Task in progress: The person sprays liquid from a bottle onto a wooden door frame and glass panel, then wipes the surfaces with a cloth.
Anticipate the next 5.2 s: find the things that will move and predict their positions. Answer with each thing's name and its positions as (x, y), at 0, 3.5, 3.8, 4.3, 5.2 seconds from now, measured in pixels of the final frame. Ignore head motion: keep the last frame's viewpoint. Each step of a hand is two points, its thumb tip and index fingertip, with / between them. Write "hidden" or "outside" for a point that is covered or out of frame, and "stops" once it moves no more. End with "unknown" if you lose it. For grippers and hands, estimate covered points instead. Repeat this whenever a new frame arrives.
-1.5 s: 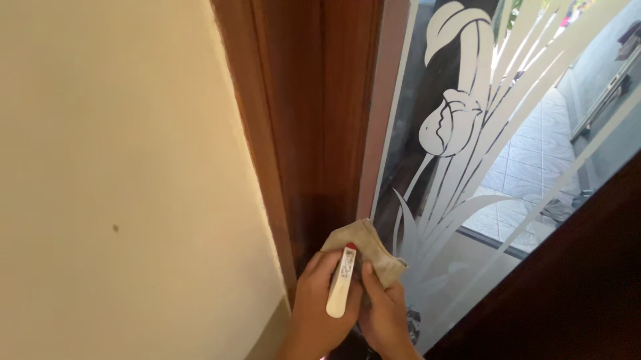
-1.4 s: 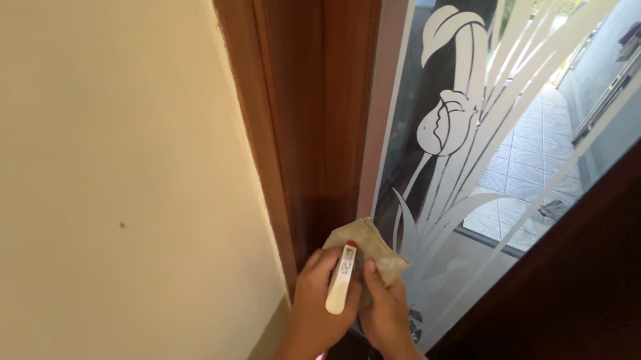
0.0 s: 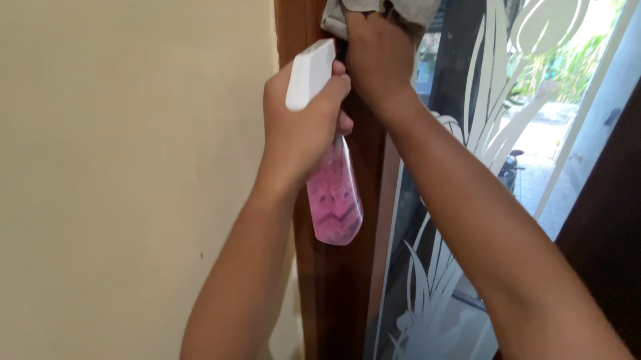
pink spray bottle with white trigger head: (327, 155) (345, 120) (343, 114) (338, 123) (339, 125)
gray cleaning cloth: (386, 10) hidden outside outside outside
left hand: (343, 79)/(343, 66) (368, 30)/(364, 41) (366, 29)/(362, 36) (355, 39)/(353, 42) (360, 42)/(357, 45)
right hand: (356, 31)/(350, 16) outside outside outside outside

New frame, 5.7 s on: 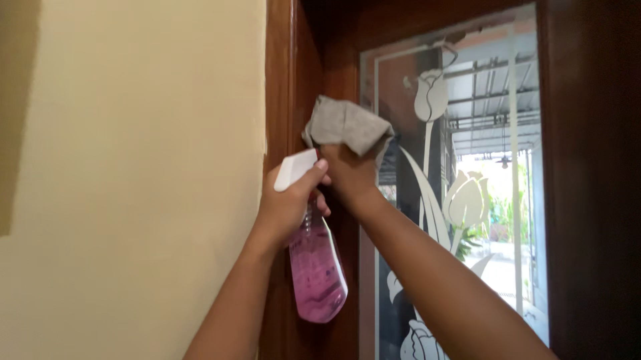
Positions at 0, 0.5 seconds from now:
pink spray bottle with white trigger head: (311, 240) (325, 257)
gray cleaning cloth: (349, 128) (365, 83)
left hand: (323, 163)/(324, 166) (338, 182)/(336, 174)
right hand: (338, 129)/(337, 114) (342, 108)/(340, 104)

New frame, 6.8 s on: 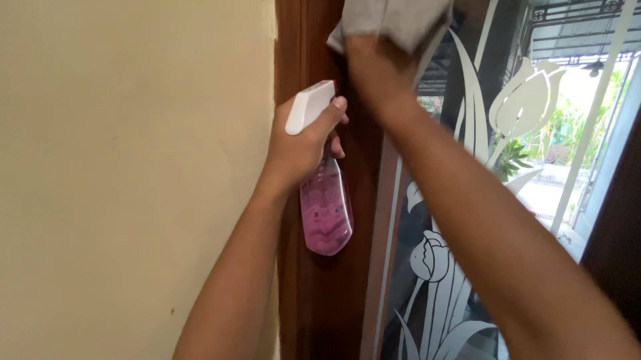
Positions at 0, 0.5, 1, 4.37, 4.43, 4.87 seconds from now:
pink spray bottle with white trigger head: (322, 175) (325, 183) (318, 182) (342, 193) (341, 192) (334, 183)
gray cleaning cloth: (393, 20) hidden hidden hidden hidden (409, 42)
left hand: (341, 101)/(338, 84) (344, 107)/(345, 92) (342, 103)/(342, 91) (365, 123)/(362, 132) (365, 122)/(362, 131) (352, 103)/(351, 94)
right hand: (359, 38)/(358, 40) outside outside (389, 32)/(386, 14) (389, 34)/(388, 14) (371, 71)/(365, 32)

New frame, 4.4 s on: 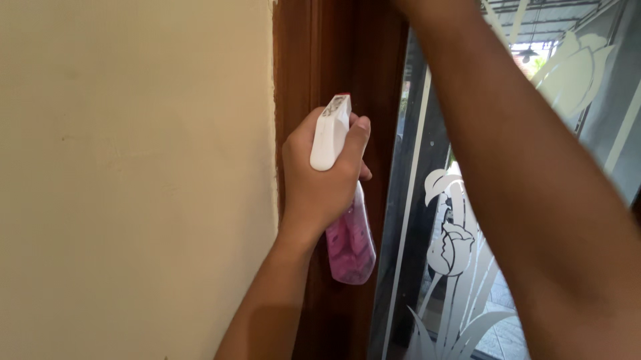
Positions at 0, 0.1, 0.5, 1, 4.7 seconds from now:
pink spray bottle with white trigger head: (344, 198) (342, 197) (334, 188) (332, 166) (372, 211)
gray cleaning cloth: hidden hidden (403, 23) outside outside
left hand: (365, 118)/(361, 129) (365, 118)/(361, 127) (350, 96)/(346, 85) (343, 71)/(342, 66) (384, 134)/(386, 140)
right hand: (377, 13)/outside (377, 15)/outside (362, 58)/(353, 13) (382, 8)/outside outside

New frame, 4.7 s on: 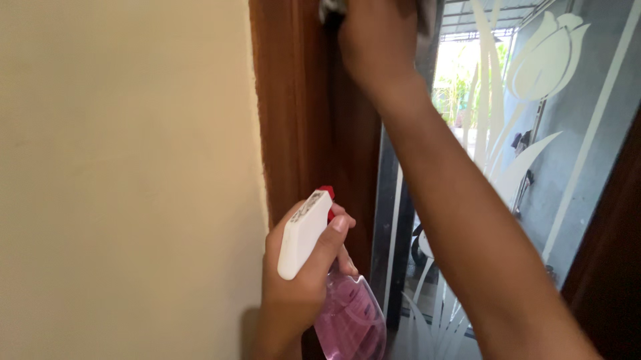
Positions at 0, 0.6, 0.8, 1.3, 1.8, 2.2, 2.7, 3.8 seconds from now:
pink spray bottle with white trigger head: (335, 285) (336, 296) (335, 299) (334, 294) (332, 307) (328, 317) (320, 340) (302, 281)
gray cleaning cloth: (376, 8) (383, 35) (374, 52) (366, 94) (372, 193) (363, 108) (337, 210) (352, 152)
left hand: (339, 220)/(343, 216) (339, 240)/(340, 239) (337, 245)/(338, 245) (339, 242)/(340, 242) (339, 257)/(340, 252) (329, 269)/(327, 264) (315, 286)/(314, 283) (308, 224)/(311, 221)
right hand: (364, 21)/outside (355, 71)/(335, 6) (353, 93)/(329, 41) (342, 130)/(316, 72) (354, 212)/(325, 167) (336, 147)/(320, 92) (325, 228)/(305, 193) (331, 190)/(312, 155)

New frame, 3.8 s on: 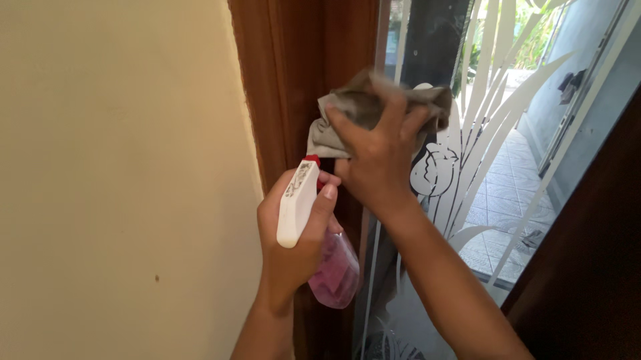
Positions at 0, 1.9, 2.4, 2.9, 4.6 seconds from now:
pink spray bottle with white trigger head: (324, 240) (318, 234) (315, 234) (319, 235) (341, 248)
gray cleaning cloth: (376, 110) hidden hidden (335, 4) (391, 37)
left hand: (330, 187)/(333, 183) (329, 186)/(336, 182) (325, 187)/(329, 184) (324, 187)/(327, 184) (347, 190)/(348, 186)

